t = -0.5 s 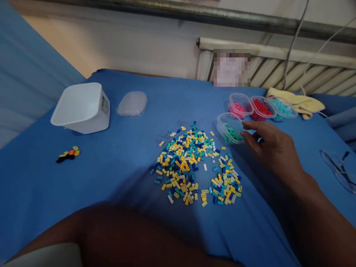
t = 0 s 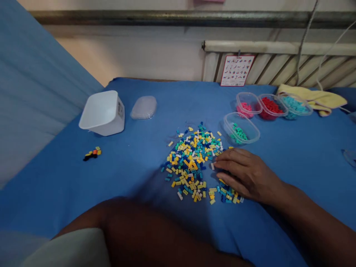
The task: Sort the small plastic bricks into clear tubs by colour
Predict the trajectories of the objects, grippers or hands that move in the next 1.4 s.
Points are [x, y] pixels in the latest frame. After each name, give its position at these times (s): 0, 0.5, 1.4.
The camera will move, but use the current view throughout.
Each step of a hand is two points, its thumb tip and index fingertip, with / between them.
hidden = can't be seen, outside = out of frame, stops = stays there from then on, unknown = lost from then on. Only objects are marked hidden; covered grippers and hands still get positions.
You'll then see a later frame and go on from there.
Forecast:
pile of mixed small plastic bricks: [199, 163] [199, 163] [206, 166]
right hand: [220, 176]/[213, 169] [234, 163]/[221, 159] [221, 173]/[211, 157]

